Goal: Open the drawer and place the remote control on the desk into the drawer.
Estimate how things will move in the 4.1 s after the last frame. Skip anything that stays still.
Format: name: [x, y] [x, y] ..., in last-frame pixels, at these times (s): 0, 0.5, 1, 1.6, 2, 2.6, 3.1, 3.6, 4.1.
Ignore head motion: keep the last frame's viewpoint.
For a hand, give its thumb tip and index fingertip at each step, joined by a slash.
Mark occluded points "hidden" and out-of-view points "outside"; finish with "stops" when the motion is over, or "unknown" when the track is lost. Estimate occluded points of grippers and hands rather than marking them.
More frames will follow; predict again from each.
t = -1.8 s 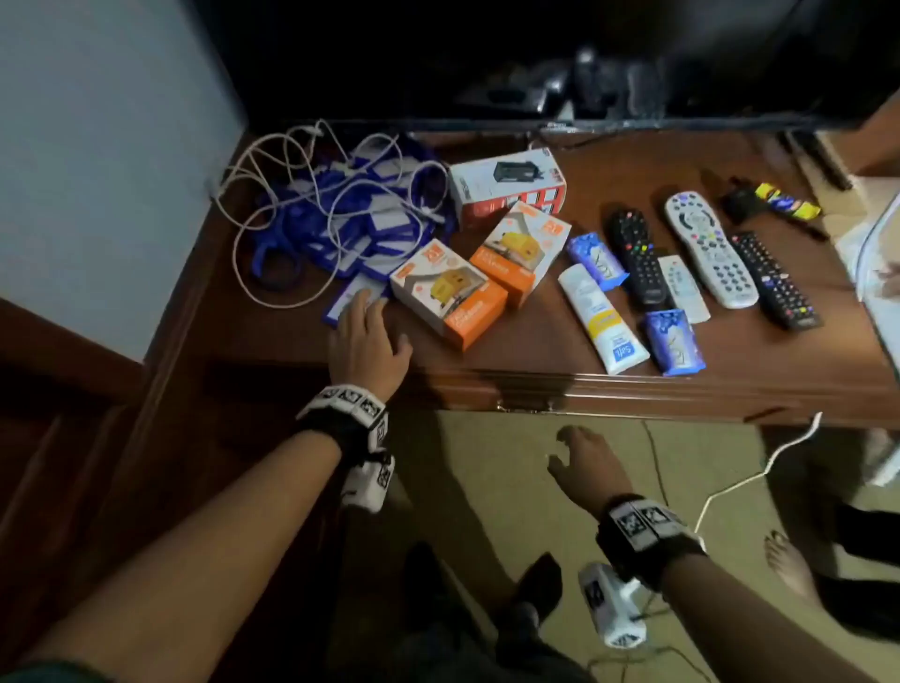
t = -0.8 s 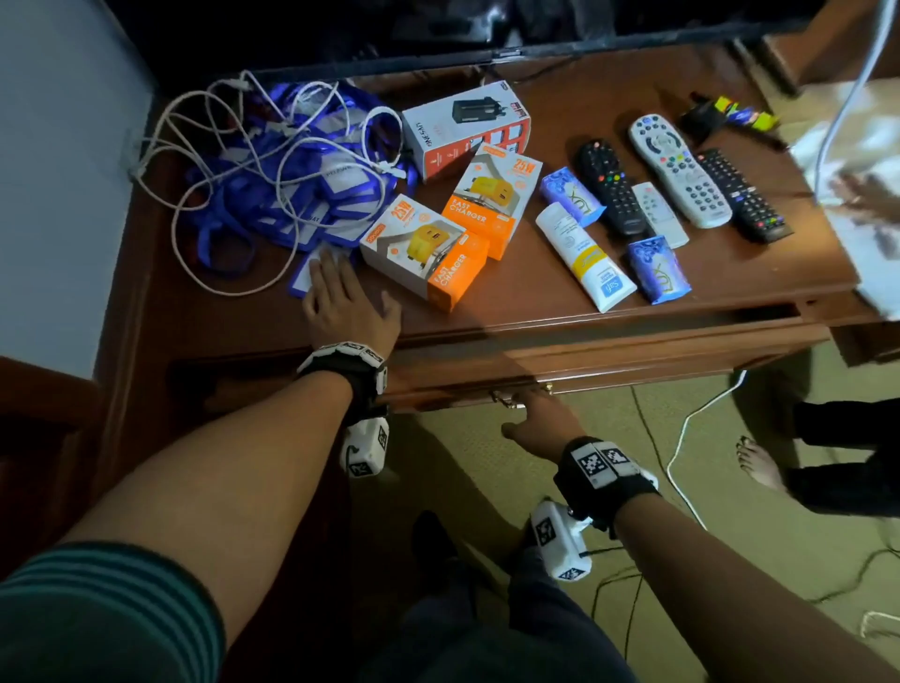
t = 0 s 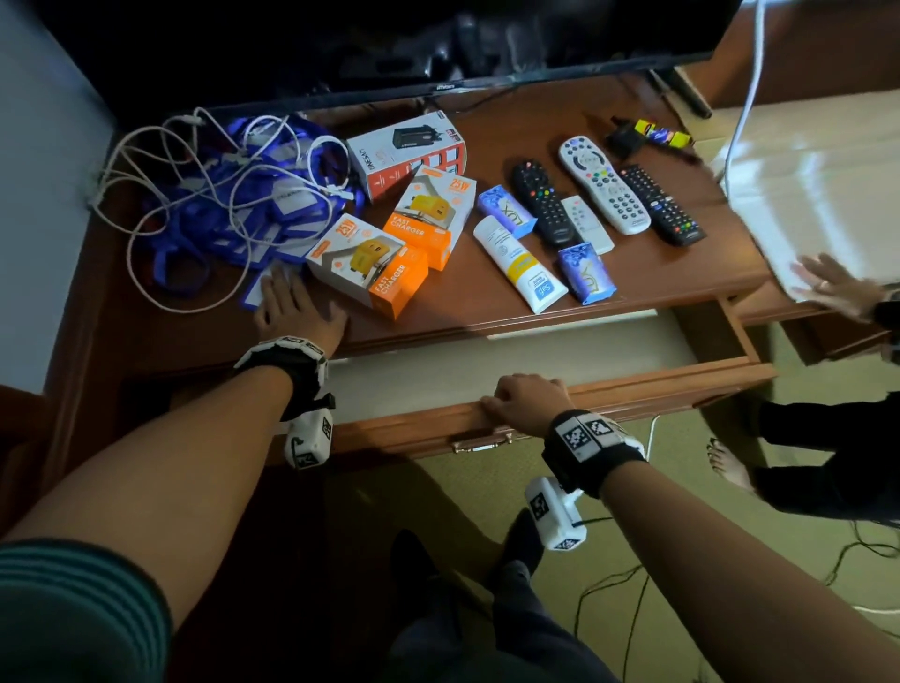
wooden drawer: [475, 391] [483, 447] [470, 467] [465, 460] stops
large white remote: [603, 184] [603, 184] [603, 184] [603, 184] [603, 184] [609, 176] [620, 211] [654, 220] [697, 327]
rectangular black remote: [661, 204] [661, 204] [661, 204] [661, 204] [661, 204] [671, 204] [701, 232] [729, 243] [773, 327]
left hand: [332, 305]/[286, 269] [339, 310]/[288, 275] [339, 310]/[289, 275] [415, 330]/[418, 316] [629, 299]/[634, 294] [658, 226]/[650, 196] [669, 250]/[651, 225] [672, 275]/[652, 219] [707, 373]/[671, 332]
right hand: [484, 398]/[499, 405] [502, 494]/[537, 504] [510, 524]/[547, 539] [588, 421]/[590, 432] [706, 303]/[722, 317] [683, 260]/[673, 216] [704, 277]/[708, 257] [719, 290]/[732, 267] [729, 363]/[738, 363]

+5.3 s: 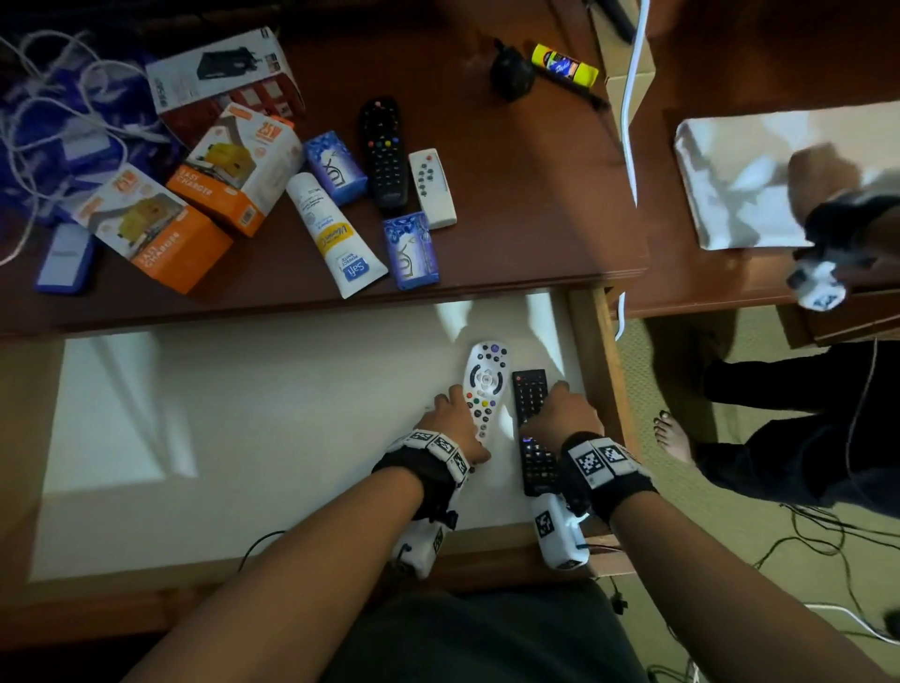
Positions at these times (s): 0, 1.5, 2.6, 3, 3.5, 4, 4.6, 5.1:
large white remote: [480, 408] [531, 438] stops
rectangular black remote: [534, 430] [598, 440] stops
rounded black remote: [384, 153] [384, 153] [384, 153] [385, 146] [405, 138] [463, 168] [475, 375] [439, 400]
small white remote: [432, 187] [432, 187] [432, 187] [429, 180] [498, 206] [564, 248] [534, 387] [489, 469]
left hand: [486, 456]/[459, 398] [541, 456]/[521, 363] [470, 280]/[468, 271] [403, 173]/[379, 129] [420, 174]/[386, 121] [485, 187]/[445, 131] [496, 406]/[461, 348] [461, 437]/[422, 377]
right hand: [527, 424]/[555, 397] [604, 395]/[617, 368] [504, 281]/[519, 271] [427, 221]/[426, 197] [496, 260]/[505, 238] [560, 281]/[577, 246] [512, 418]/[535, 353] [471, 441]/[469, 410]

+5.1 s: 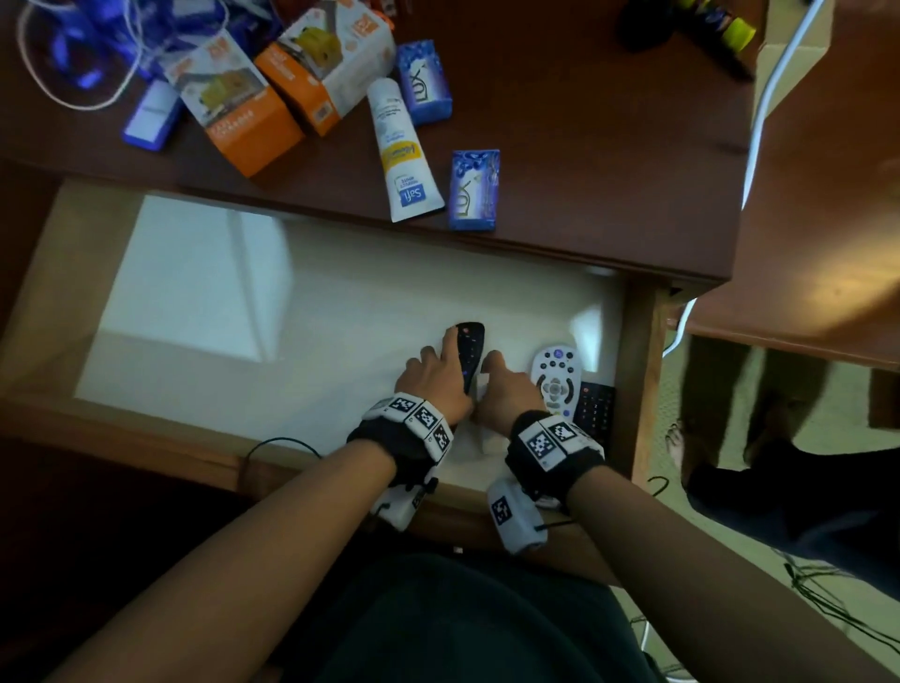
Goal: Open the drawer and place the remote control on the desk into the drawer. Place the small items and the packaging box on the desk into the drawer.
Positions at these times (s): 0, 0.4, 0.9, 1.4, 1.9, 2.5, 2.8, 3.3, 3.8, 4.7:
rounded black remote: [465, 359] [465, 379] [483, 425] [473, 429] stops
small white remote: [489, 437] [509, 460] stops
black plug adapter: [644, 23] [644, 23] [644, 23] [644, 23] [654, 16] [657, 43] [636, 103] [614, 212] [542, 316] [527, 300]
yellow glue stick and black pen: [717, 23] [717, 23] [717, 23] [717, 23] [717, 23] [700, 21] [673, 82] [662, 200] [601, 328] [583, 311]
left hand: [470, 397]/[450, 327] [470, 434]/[465, 335] [485, 439]/[486, 373] [556, 317]/[549, 280] [661, 58]/outside [638, 52]/[653, 4] [640, 108]/[637, 68] [612, 229]/[609, 190] [551, 334]/[550, 299] [520, 315]/[534, 299]
right hand: [478, 403]/[486, 373] [503, 422]/[516, 428] [541, 400]/[550, 398] [575, 314]/[574, 315] [685, 64]/[711, 48] [677, 57]/[686, 26] [657, 113]/[658, 98] [647, 236]/[647, 219] [586, 350]/[589, 338] [574, 331]/[580, 315]

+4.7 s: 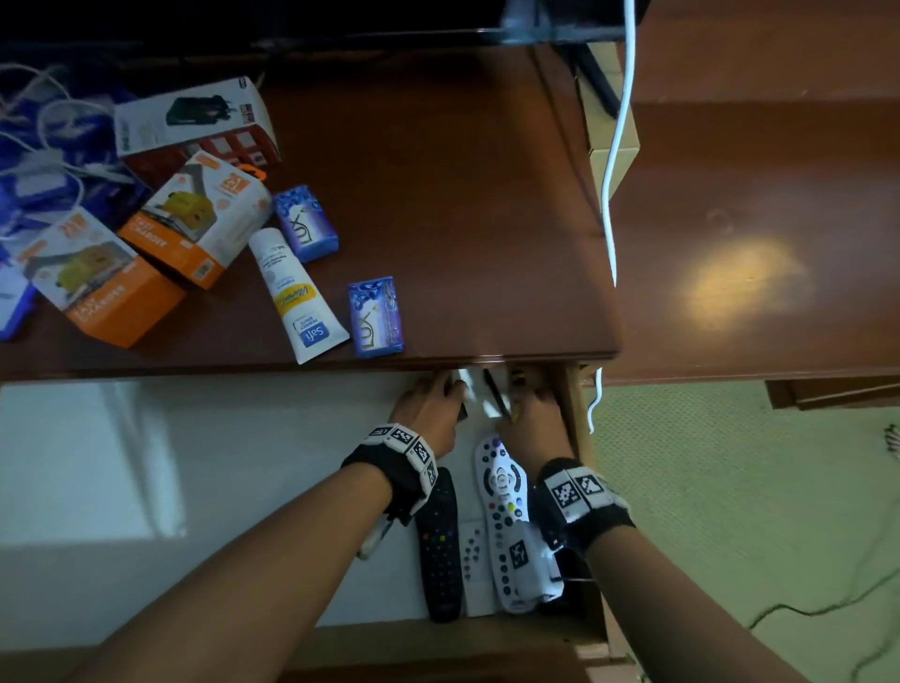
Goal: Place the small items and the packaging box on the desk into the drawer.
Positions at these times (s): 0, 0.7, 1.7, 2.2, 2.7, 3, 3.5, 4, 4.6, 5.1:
black plug adapter: [456, 394] [491, 385] [517, 382] stops
yellow glue stick and black pen: [509, 396] [533, 399] stops
blue Lux soap bar: [305, 223] [305, 223] [305, 223] [305, 223] [305, 223] [314, 227] [331, 221] [348, 375] [367, 523] [374, 542]
blue Lux soap bar: [375, 317] [375, 317] [375, 317] [375, 317] [375, 317] [375, 313] [406, 337] [422, 417] [405, 486] [379, 463]
left hand: [451, 414]/[461, 393] [511, 402]/[483, 386] [518, 397]/[513, 390] [499, 430]/[499, 416] [326, 300]/[332, 290] [303, 262]/[302, 208] [308, 253]/[312, 195] [353, 430]/[322, 349] [356, 567]/[366, 478] [361, 581]/[355, 517]
right hand: [506, 419]/[508, 399] [566, 425]/[572, 423] [562, 427]/[565, 426] [560, 435]/[576, 418] [399, 379]/[411, 339] [351, 358]/[351, 299] [405, 373]/[394, 337] [402, 430]/[430, 395] [371, 496]/[396, 459] [354, 476]/[373, 439]

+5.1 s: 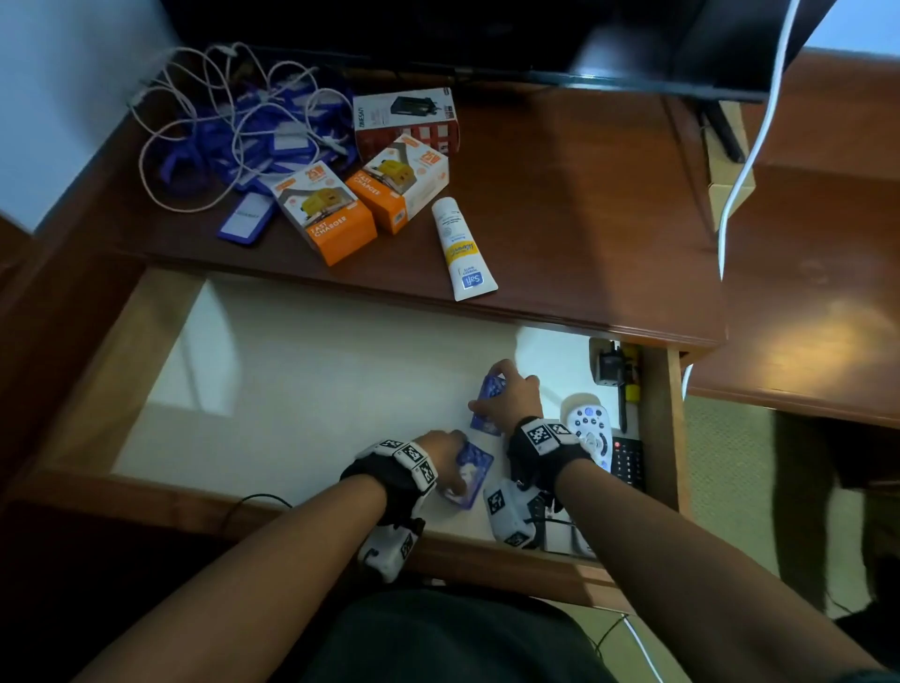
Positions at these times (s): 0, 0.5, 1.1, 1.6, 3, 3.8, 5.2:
blue Lux soap bar: [468, 473] [481, 507] [489, 511] stops
blue Lux soap bar: [491, 401] [481, 445] [492, 451] stops
white and yellow tube: [461, 251] [461, 251] [461, 251] [461, 251] [461, 251] [560, 390] [452, 477]
orange and white charger box: [399, 182] [399, 182] [399, 182] [399, 182] [413, 199] [474, 326] [391, 449]
left hand: [464, 492]/[459, 446] [473, 506]/[456, 475] [495, 507]/[478, 491] [462, 431]/[458, 419] [413, 228]/[400, 188] [475, 376]/[456, 312] [405, 498]/[383, 407]
right hand: [472, 405]/[490, 380] [473, 452]/[478, 426] [499, 452]/[494, 431] [488, 412]/[485, 400] [452, 271]/[466, 233] [578, 434]/[562, 377] [428, 473]/[451, 405]

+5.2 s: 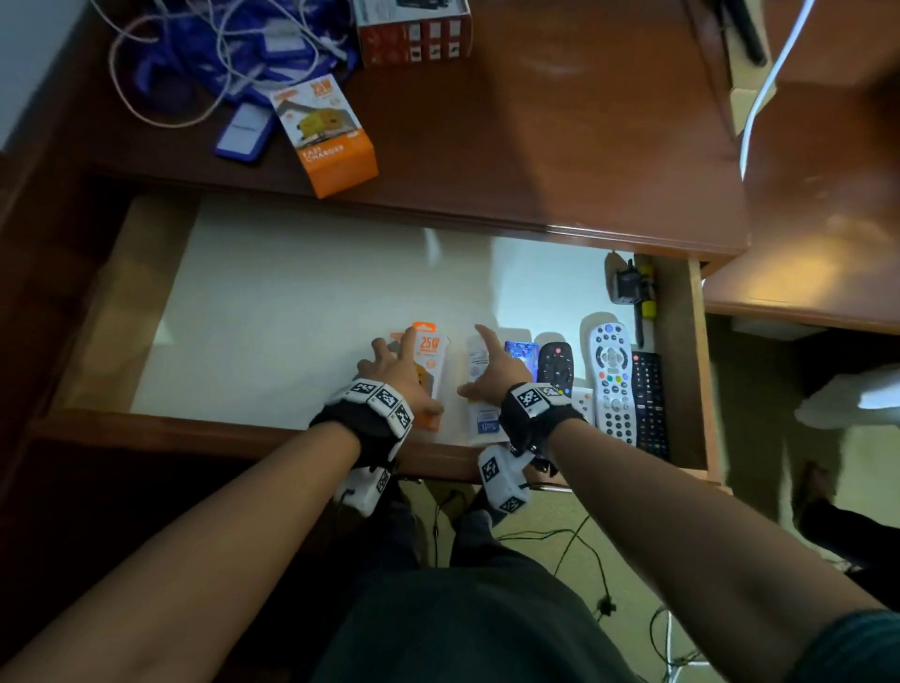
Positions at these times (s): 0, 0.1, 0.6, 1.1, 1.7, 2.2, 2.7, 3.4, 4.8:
orange and white charger box: [419, 373] [423, 375] [425, 385] [437, 388] [435, 398] [457, 406] stops
orange and white charger box: [323, 135] [323, 135] [323, 135] [323, 135] [323, 135] [323, 135] [341, 122] [394, 146] [487, 282]
white and red charger box: [412, 30] [412, 30] [412, 30] [412, 30] [412, 30] [412, 30] [413, 20] [456, 53] [388, 199]
left hand: [442, 414]/[411, 330] [447, 417]/[413, 329] [446, 400]/[418, 335] [447, 406]/[428, 336] [441, 405]/[413, 330] [340, 158]/[336, 145] [362, 147]/[333, 91] [375, 116]/[369, 86] [345, 239]/[320, 174]
right hand: [461, 392]/[478, 326] [458, 395]/[470, 337] [485, 369]/[482, 347] [499, 374]/[493, 346] [489, 349]/[492, 327] [400, 191]/[415, 210] [370, 38]/[399, 14] [419, 53]/[435, 37] [445, 274]/[510, 261]

